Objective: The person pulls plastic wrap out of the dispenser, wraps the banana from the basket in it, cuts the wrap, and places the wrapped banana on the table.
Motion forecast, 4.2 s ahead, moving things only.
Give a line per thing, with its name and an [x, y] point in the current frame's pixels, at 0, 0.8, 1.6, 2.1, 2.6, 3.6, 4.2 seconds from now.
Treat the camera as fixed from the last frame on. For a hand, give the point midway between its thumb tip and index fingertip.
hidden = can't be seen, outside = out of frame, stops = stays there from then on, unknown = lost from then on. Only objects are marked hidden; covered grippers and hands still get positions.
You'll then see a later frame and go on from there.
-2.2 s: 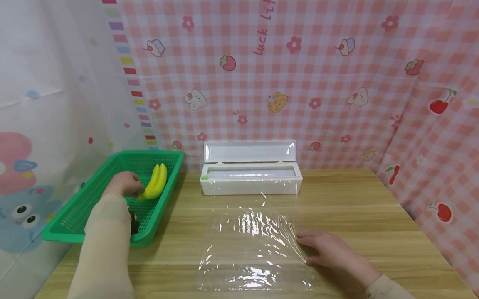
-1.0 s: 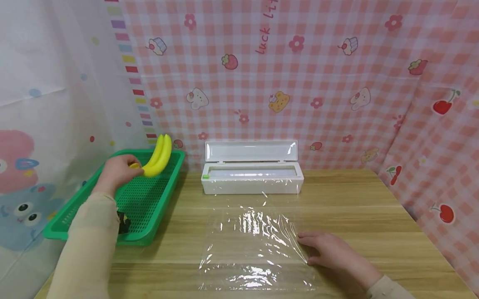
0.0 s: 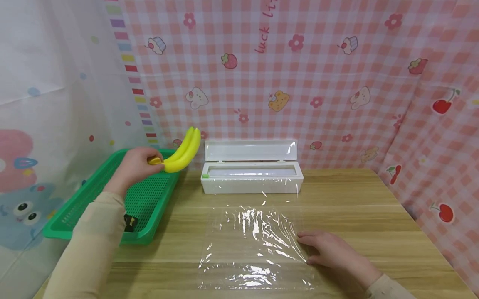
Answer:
yellow banana bunch: [184, 154] [220, 171] [248, 207] [254, 219] [257, 222] stops
left hand: [165, 165] [196, 178] [223, 203] [230, 212] [232, 214] [235, 215] [238, 212]

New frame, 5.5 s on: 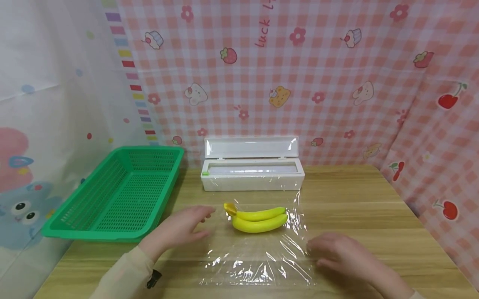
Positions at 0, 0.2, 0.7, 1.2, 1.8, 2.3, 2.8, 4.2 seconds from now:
clear plastic wrap sheet: [256, 238] [256, 238] [256, 238] [256, 238] [257, 238] [257, 238] [256, 238] [256, 226]
left hand: [212, 217] [208, 224] [202, 244] [200, 272] [198, 276] [200, 274] [201, 270] [199, 234]
right hand: [307, 251] [309, 254] [315, 266] [314, 276] [312, 278] [311, 275] [309, 272] [310, 237]

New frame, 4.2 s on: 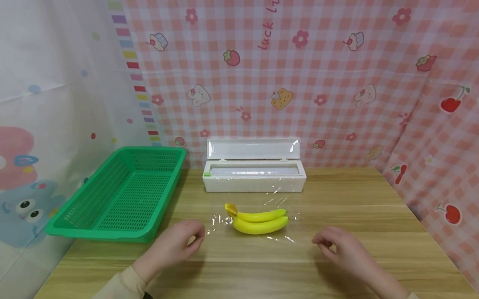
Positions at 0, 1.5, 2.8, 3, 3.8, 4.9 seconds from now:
clear plastic wrap sheet: [257, 228] [257, 218] [258, 212] stops
left hand: [201, 234] [204, 212] [207, 197] [208, 195] [209, 192] [210, 201]
right hand: [312, 239] [310, 216] [307, 209] [306, 208] [303, 208] [297, 215]

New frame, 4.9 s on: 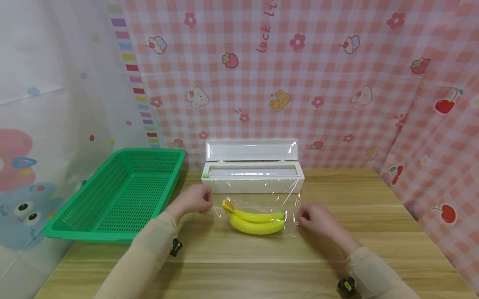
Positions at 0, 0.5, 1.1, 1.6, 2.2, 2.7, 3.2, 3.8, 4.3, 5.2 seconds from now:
yellow banana bunch: [256, 223] [256, 223] [256, 223] [256, 223] [256, 223] [256, 222] [256, 221] [256, 220] [255, 218] [253, 210]
clear plastic wrap sheet: [256, 213] [256, 213] [256, 212] [256, 212] [256, 212] [256, 212] [256, 211] [256, 210] [255, 207] [253, 201]
left hand: [209, 202] [210, 204] [208, 200] [215, 197] [231, 211] [233, 209] [233, 208] [233, 205] [232, 197] [231, 189]
right hand: [295, 216] [294, 217] [296, 216] [301, 208] [280, 221] [276, 223] [276, 220] [276, 216] [276, 207] [272, 191]

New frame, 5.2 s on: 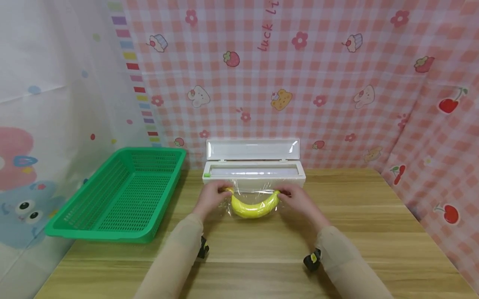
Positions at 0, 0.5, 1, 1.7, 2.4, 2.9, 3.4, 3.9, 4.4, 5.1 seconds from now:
yellow banana bunch: [254, 209] [254, 206] [254, 204] [254, 203] [253, 203] [248, 197] stops
clear plastic wrap sheet: [254, 201] [254, 198] [254, 196] [254, 195] [253, 195] [243, 192] stops
left hand: [232, 189] [231, 187] [230, 187] [229, 187] [228, 188] [229, 181] [225, 175] [218, 174] [213, 170] [214, 170]
right hand: [273, 190] [274, 188] [275, 186] [274, 185] [276, 186] [270, 188] [263, 190] [257, 193] [251, 190] [240, 184]

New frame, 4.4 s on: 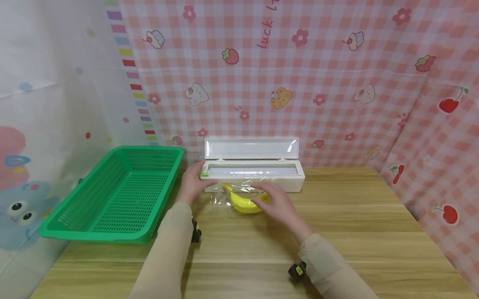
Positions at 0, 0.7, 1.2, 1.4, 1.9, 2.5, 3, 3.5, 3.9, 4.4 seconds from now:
right hand: [250, 190] [239, 184] [234, 178] [233, 176] [232, 174] [226, 173] [219, 173] [212, 174] [209, 172] [206, 174]

